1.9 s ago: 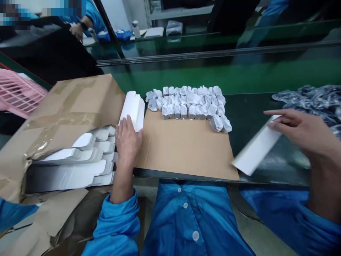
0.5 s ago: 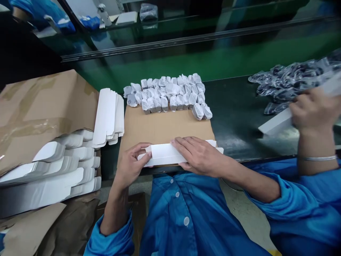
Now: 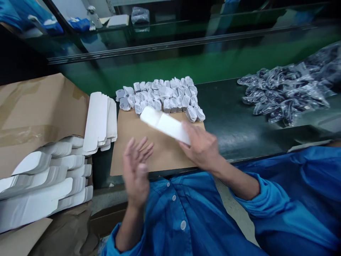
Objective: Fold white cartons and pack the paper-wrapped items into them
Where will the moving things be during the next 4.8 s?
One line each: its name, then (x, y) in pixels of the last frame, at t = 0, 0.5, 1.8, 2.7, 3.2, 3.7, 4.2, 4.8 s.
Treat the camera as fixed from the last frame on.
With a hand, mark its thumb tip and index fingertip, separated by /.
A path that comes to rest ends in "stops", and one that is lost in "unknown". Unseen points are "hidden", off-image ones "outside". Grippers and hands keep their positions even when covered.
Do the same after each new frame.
white carton: (172, 128) (160, 170) (160, 165) (161, 160) (150, 152) (143, 161) (142, 161) (138, 167)
paper-wrapped item: (191, 114) (191, 114) (191, 114) (191, 114) (195, 113) (185, 139) (176, 156) (167, 154)
left hand: (144, 154)/(131, 136) (165, 156)/(156, 144) (167, 157)/(152, 131) (171, 158)/(152, 132) (135, 141)/(124, 132) (162, 162)/(163, 146) (160, 162)/(169, 164) (155, 166)/(166, 161)
right hand: (178, 145)/(176, 129) (169, 137)/(163, 135) (163, 148)/(156, 144) (177, 150)/(176, 122) (195, 117)/(196, 109) (186, 135)/(183, 132) (183, 156)/(173, 148) (171, 158)/(164, 142)

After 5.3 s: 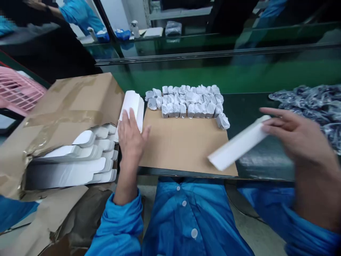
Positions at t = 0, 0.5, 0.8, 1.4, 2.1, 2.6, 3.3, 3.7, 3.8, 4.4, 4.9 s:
white carton: (240, 144) (280, 147) (280, 147) (280, 147) (280, 147) hidden hidden hidden hidden hidden hidden
white carton: (131, 110) (171, 119) (193, 159) (195, 156) (197, 158) (190, 144) (184, 170) (185, 168) (185, 168) (184, 158) (171, 154)
paper-wrapped item: (223, 122) (223, 122) (223, 122) (223, 122) (223, 122) (223, 122) (223, 122) (223, 122) (223, 122) (222, 119) (213, 138)
left hand: (153, 130)/(139, 113) (164, 145)/(164, 134) (170, 154)/(159, 140) (173, 155)/(173, 148) (173, 156)/(173, 151) (184, 153)/(159, 132) (187, 161)/(182, 147) (189, 161)/(176, 135) (188, 160)/(178, 137) (167, 138)/(163, 132) (183, 168)/(196, 160)
right hand: (254, 125)/(254, 113) (185, 142)/(182, 132) (199, 164)/(195, 161) (198, 164)/(190, 145) (200, 164)/(192, 147) (191, 154)/(193, 136) (191, 141)/(189, 143) (188, 149)/(184, 149) (189, 151)/(183, 149) (213, 124)/(212, 119) (217, 142)/(214, 134)

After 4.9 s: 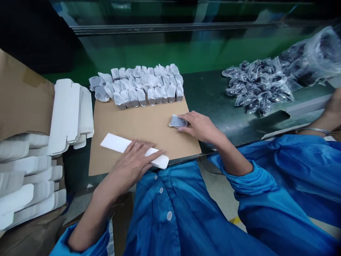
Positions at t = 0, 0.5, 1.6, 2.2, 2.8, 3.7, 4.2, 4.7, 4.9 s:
white carton: (133, 150) (124, 156) (211, 111) (235, 119) (235, 119) (235, 119) (235, 119) hidden hidden
white carton: hidden hidden (34, 108) (127, 105) (159, 150) (141, 160) (144, 167) (142, 164) (144, 167)
paper-wrapped item: (178, 122) (158, 146) hidden hidden hidden hidden hidden hidden hidden
left hand: (150, 160)/(162, 149) (147, 155)/(155, 157) (81, 123)/(60, 110) (127, 142)/(120, 130) (138, 151)/(139, 146) (148, 145)/(134, 131) (152, 154)/(146, 142) (156, 157)/(125, 134) (156, 161)/(139, 135)
right hand: (180, 125)/(178, 117) (164, 147)/(155, 142) (216, 88)/(218, 74) (141, 130)/(139, 117) (162, 160)/(153, 137) (148, 150)/(140, 138) (147, 137)/(147, 135) (148, 149)/(140, 147) (148, 158)/(139, 154)

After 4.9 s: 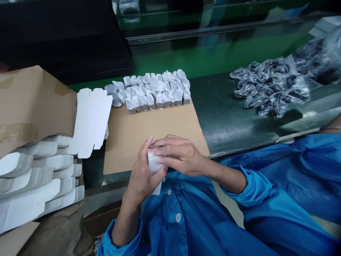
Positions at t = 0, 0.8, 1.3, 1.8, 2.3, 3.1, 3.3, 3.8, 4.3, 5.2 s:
white carton: (155, 166) (152, 151) (146, 147) (144, 152) (141, 152) (231, 125) stops
white carton: hidden hidden hidden hidden hidden (102, 107) (136, 129) (163, 150) (162, 144) (155, 162)
paper-wrapped item: (186, 97) (188, 96) (180, 120) (184, 140) (171, 140) hidden hidden hidden hidden hidden
left hand: (164, 162)/(149, 137) (135, 131)/(127, 121) (158, 150)/(157, 135) (159, 153)/(174, 153) (157, 151)/(169, 148) (107, 136)/(104, 125) (156, 158)/(139, 141) (138, 154)/(138, 145) (126, 149)/(123, 140) (160, 154)/(152, 145)
right hand: (158, 158)/(150, 154) (189, 98)/(189, 89) (192, 117)/(177, 113) (188, 142)/(180, 134) (175, 148)/(168, 132) (185, 122)/(182, 107) (155, 130)/(150, 124) (166, 160)/(157, 139) (170, 142)/(164, 131) (160, 124)/(158, 130)

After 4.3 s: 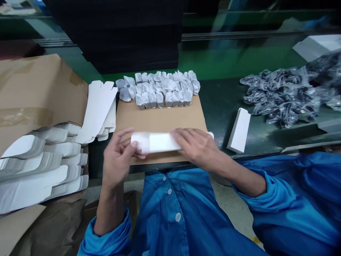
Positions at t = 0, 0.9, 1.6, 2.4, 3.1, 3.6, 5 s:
white carton: (169, 142) (162, 158) (160, 159) (156, 146) (140, 145) stops
paper-wrapped item: (188, 97) (188, 97) (188, 97) (189, 99) (190, 112) (191, 115) hidden
left hand: (134, 144)/(132, 134) (167, 152)/(159, 142) (168, 153)/(151, 127) (143, 142)/(149, 125) (161, 140)/(167, 128) (161, 145)/(170, 148) (165, 145)/(172, 134)
right hand: (178, 141)/(172, 129) (171, 121)/(168, 127) (163, 147)/(155, 143) (194, 100)/(187, 100) (191, 118)/(191, 108) (197, 116)/(196, 109) (167, 141)/(163, 137)

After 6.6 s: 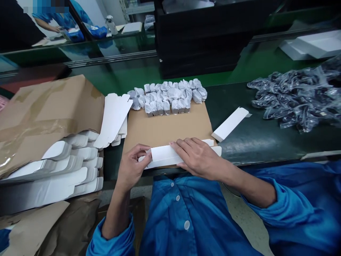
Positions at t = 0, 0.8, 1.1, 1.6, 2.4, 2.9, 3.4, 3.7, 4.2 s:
white carton: (176, 154) (164, 159) (166, 164) (166, 166) (159, 155) (156, 146) (153, 152) (149, 155) (149, 155)
paper-wrapped item: (167, 107) (167, 107) (167, 107) (167, 107) (167, 107) (167, 107) (167, 106) (174, 123) (177, 132)
left hand: (152, 153)/(151, 151) (168, 151)/(158, 138) (171, 159)/(165, 148) (173, 158)/(157, 134) (151, 138)/(142, 131) (168, 155)/(170, 139) (169, 154)/(180, 148) (166, 155)/(178, 149) (164, 156)/(175, 158)
right hand: (179, 160)/(171, 144) (169, 153)/(163, 143) (178, 125)/(175, 133) (168, 145)/(165, 143) (170, 151)/(166, 132) (178, 135)/(172, 133) (167, 110)/(166, 106) (184, 120)/(180, 115) (183, 134)/(176, 126)

